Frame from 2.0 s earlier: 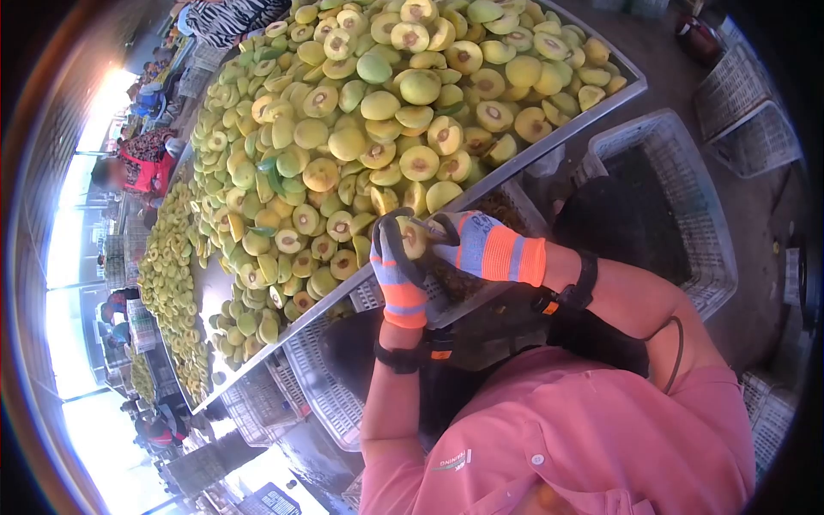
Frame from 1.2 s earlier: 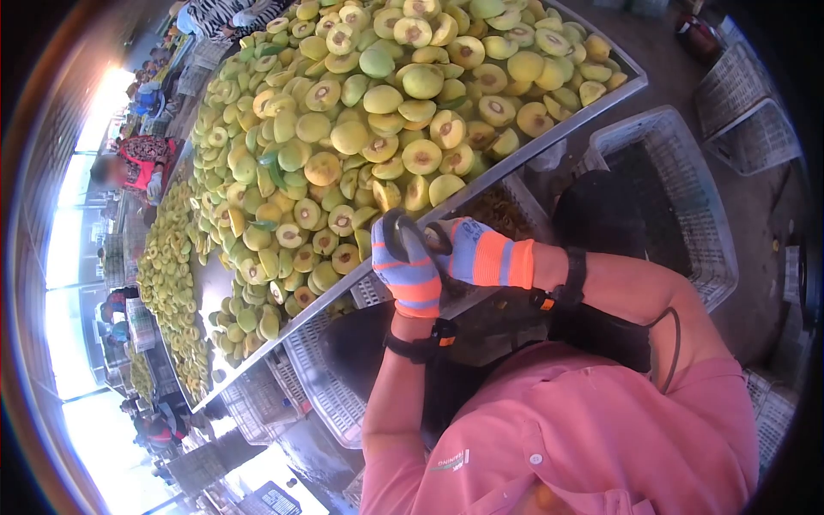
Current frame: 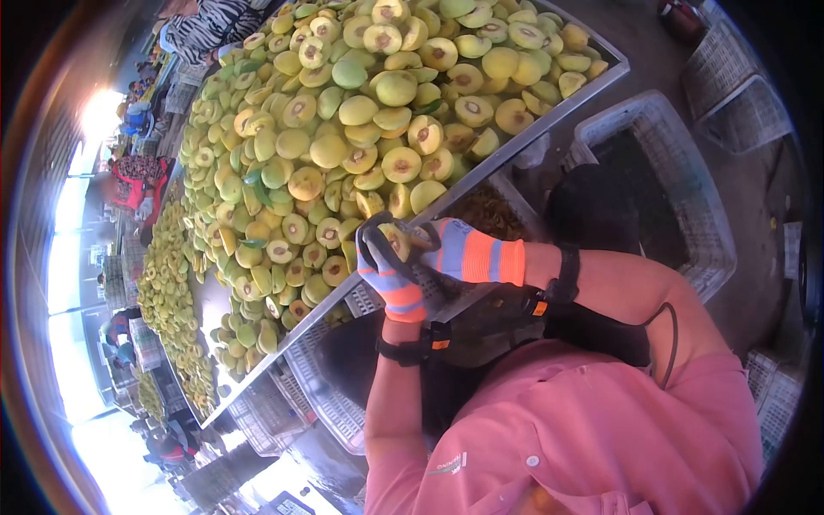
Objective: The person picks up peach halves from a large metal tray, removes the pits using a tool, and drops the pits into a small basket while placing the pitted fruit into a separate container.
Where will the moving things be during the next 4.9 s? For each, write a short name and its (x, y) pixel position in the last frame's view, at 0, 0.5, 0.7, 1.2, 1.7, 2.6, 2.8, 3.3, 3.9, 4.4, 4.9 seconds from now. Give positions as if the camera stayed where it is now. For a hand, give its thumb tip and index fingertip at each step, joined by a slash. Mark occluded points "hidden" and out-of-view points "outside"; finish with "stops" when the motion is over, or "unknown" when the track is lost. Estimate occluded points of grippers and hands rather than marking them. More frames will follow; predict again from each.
wooden-handled pitting tool: (416, 237) (422, 238) (423, 241) (413, 215) (411, 216) (412, 239) (415, 241) (417, 238) (438, 249) (457, 302) (466, 337)
green-yellow peach half: (395, 242) (401, 241) (397, 240) (375, 232) (394, 249) (388, 239) (389, 240) (395, 235) (411, 246) (416, 304) (429, 340)
left hand: (407, 235)/(386, 217) (405, 230)/(398, 216) (398, 234)/(396, 219) (378, 232)/(359, 213) (401, 245)/(382, 218) (368, 226)/(375, 213) (372, 232)/(382, 217) (382, 223)/(386, 209) (418, 242)/(415, 226) (429, 303)/(430, 282) (441, 343)/(444, 322)
right hand: (416, 258)/(416, 249) (425, 257)/(424, 252) (428, 263)/(427, 253) (397, 232)/(397, 234) (405, 250)/(407, 228) (414, 259)/(420, 245) (419, 264)/(411, 256) (416, 263)/(419, 251) (444, 276)/(441, 272) (466, 322)/(452, 326) (468, 360)/(447, 359)

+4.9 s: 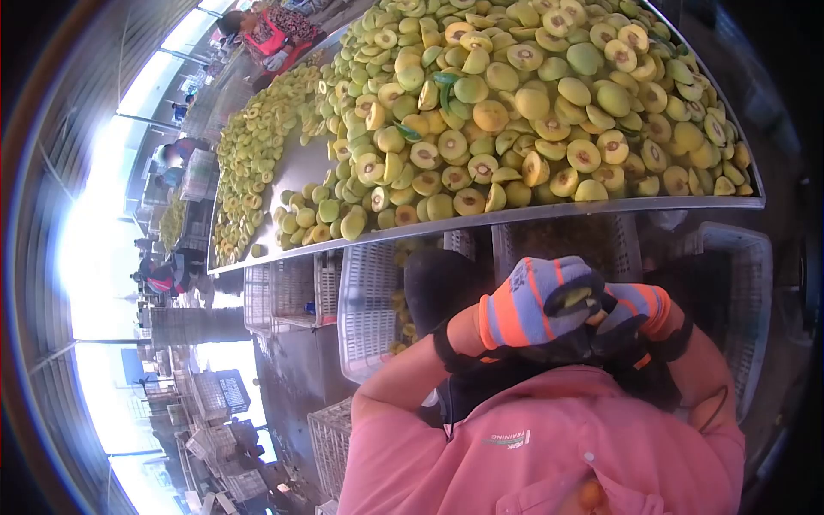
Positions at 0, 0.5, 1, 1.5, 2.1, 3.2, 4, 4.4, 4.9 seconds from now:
wooden-handled pitting tool: (596, 315) (569, 282) (574, 238) (555, 250) (549, 250) (544, 260) (564, 213) (571, 201) (566, 206)
green-yellow peach half: (575, 299) (544, 259) (375, 267) hidden hidden hidden hidden hidden hidden
pale yellow peach half: hidden hidden hidden hidden hidden hidden (514, 186) (541, 189) (547, 195)
left hand: (584, 307)/(597, 291) (549, 254)/(553, 247) (385, 261)/(374, 256) (368, 224)/(346, 209) (350, 207)/(352, 205) (360, 205)/(337, 196) (521, 189)/(516, 167) (551, 202)/(545, 169) (549, 191)/(547, 169)
right hand: (589, 335)/(566, 326) (575, 304)/(562, 309) (562, 266)/(564, 266) (548, 263)/(553, 267) (546, 266)/(548, 265) (542, 276)/(541, 268) (556, 228)/(551, 212) (562, 219)/(554, 206) (560, 224)/(559, 216)

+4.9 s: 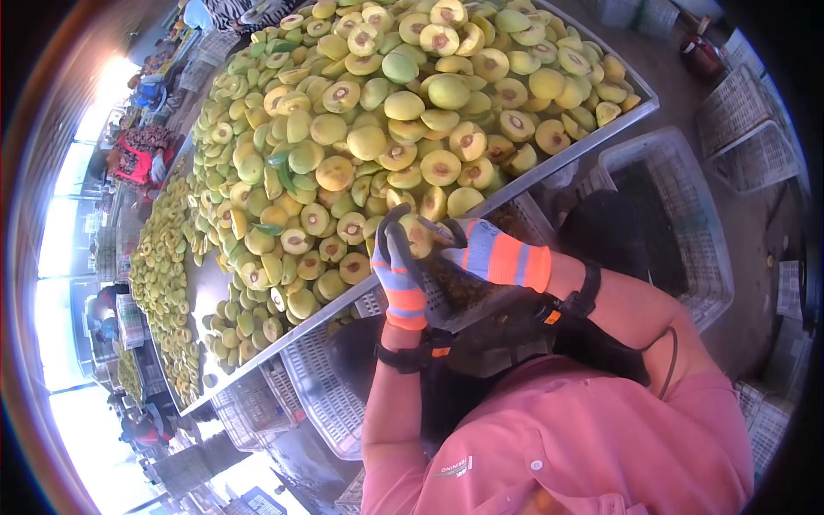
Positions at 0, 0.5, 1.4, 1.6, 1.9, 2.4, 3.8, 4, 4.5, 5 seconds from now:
wooden-handled pitting tool: (440, 233) (436, 243) (442, 264) (444, 264) (442, 269) (444, 240) (443, 222) (443, 230) (440, 234) (442, 247)
green-yellow peach half: hidden hidden hidden hidden hidden (315, 216) (423, 240) (409, 240) (419, 238) (420, 237)
left hand: (413, 232)/(402, 209) (399, 228)/(406, 210) (285, 285)/(274, 289) (298, 269)/(288, 277) (358, 232)/(335, 218) (339, 225)/(331, 225) (419, 223)/(420, 209) (405, 231)/(386, 209) (393, 221)/(403, 215) (410, 223)/(424, 218)
right hand: (442, 255)/(439, 245) (442, 267)/(446, 256) (448, 282)/(444, 261) (451, 283)/(446, 260) (456, 286)/(452, 267) (447, 260)/(450, 240) (439, 243)/(435, 234) (447, 252)/(451, 234) (446, 257)/(461, 245) (439, 272)/(438, 263)

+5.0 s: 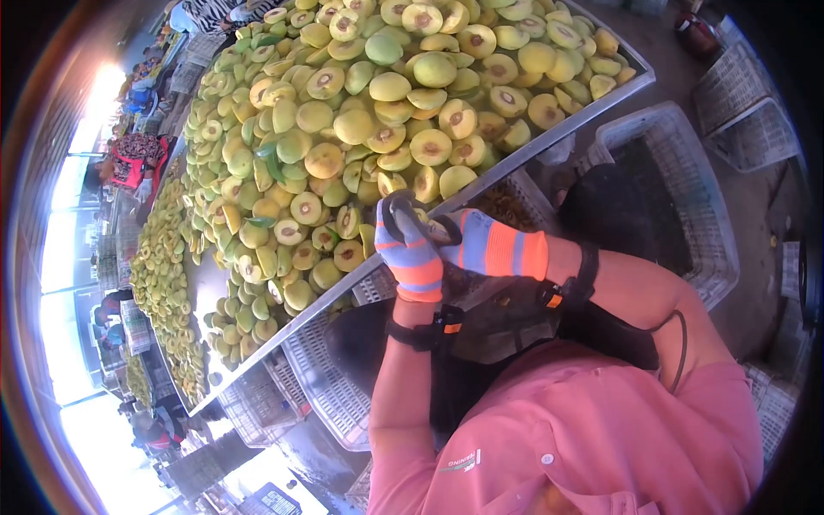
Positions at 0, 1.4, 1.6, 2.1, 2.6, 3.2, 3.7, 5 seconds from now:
wooden-handled pitting tool: (435, 228) (451, 209) (463, 197) (444, 205) (441, 225) (448, 234) (451, 235) (465, 250)
green-yellow peach half: (411, 219) (418, 224) (437, 224) (419, 230) (415, 229) (422, 226) (432, 231) (450, 237)
left hand: (399, 204)/(414, 198) (424, 259)/(400, 227) (439, 248)/(425, 213) (406, 221)/(414, 204) (396, 221)/(404, 205) (425, 216)/(415, 199) (417, 211)/(429, 205) (433, 220)/(445, 216)
right hand: (433, 254)/(432, 245) (441, 240)/(446, 240) (451, 215)/(456, 232) (439, 221)/(435, 230) (443, 247)/(444, 230) (450, 255)/(442, 242) (460, 256)/(458, 251) (479, 274)/(479, 271)

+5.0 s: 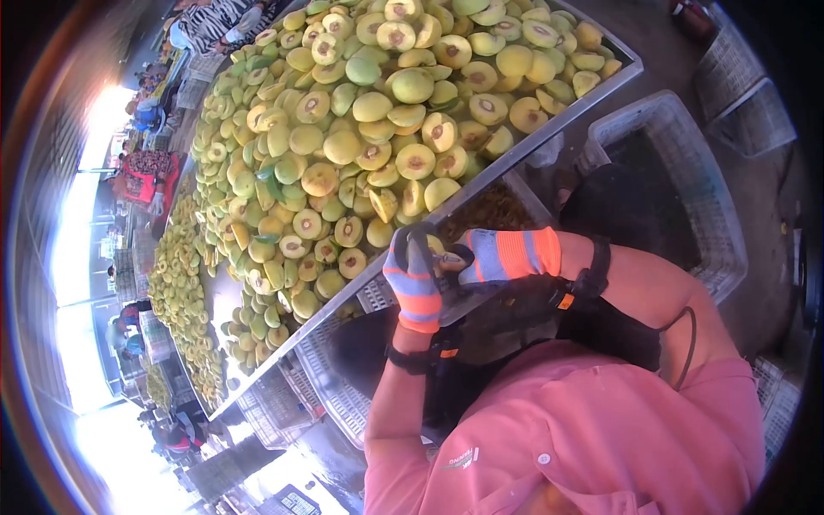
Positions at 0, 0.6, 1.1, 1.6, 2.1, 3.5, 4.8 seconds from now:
wooden-handled pitting tool: (448, 260) (448, 276) (439, 258) (445, 259) (437, 253) (430, 244) (424, 251)
green-yellow peach half: (431, 250) (420, 258) (360, 282) hidden hidden hidden hidden
orange-yellow peach half: (319, 179) (319, 179) (319, 179) (319, 179) (322, 180) (412, 266) (245, 346)
left hand: (413, 234)/(427, 230) (413, 253)/(416, 238) (361, 275)/(361, 265) (316, 223)/(285, 203) (337, 193)/(306, 168) (422, 286)/(387, 246) (278, 296)/(262, 286)
right hand: (461, 283)/(463, 279) (456, 301)/(457, 302) (452, 288)/(464, 295) (455, 277)/(466, 263) (439, 273)/(445, 259) (432, 285)/(396, 245) (433, 277)/(421, 258)

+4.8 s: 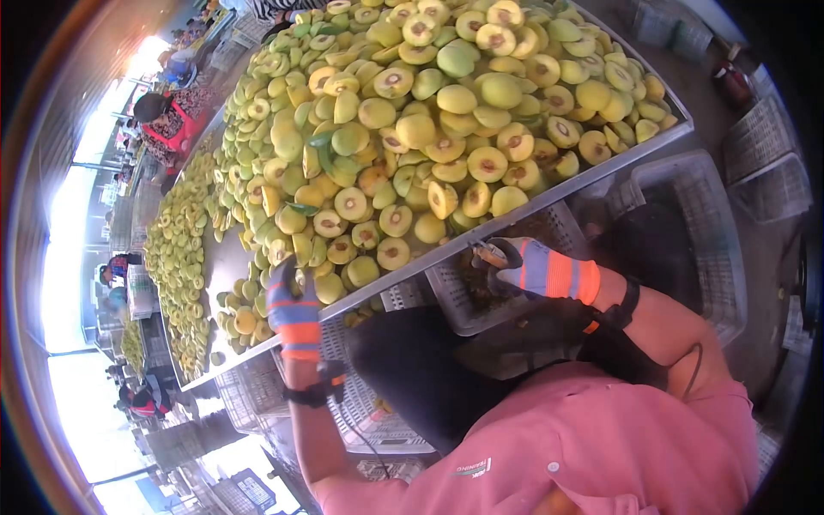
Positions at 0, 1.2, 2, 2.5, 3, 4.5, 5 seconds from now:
wooden-handled pitting tool: (489, 254) (523, 209) (507, 211) (494, 229) (490, 234) (486, 243) (509, 206)
golden yellow peach half: hidden (490, 230) (481, 235) (465, 233) (448, 230) (473, 239) (483, 223)
left hand: (311, 272)/(293, 257) (447, 245)/(448, 225) (447, 237)/(462, 201) (437, 227)/(437, 210) (417, 214)/(433, 205) (448, 220)/(454, 207) (467, 228)/(463, 204)
right hand: (496, 281)/(483, 261) (512, 229)/(494, 213) (500, 242)/(485, 231) (497, 265)/(475, 244) (495, 253)/(480, 233) (484, 265)/(481, 244) (496, 232)/(482, 220)

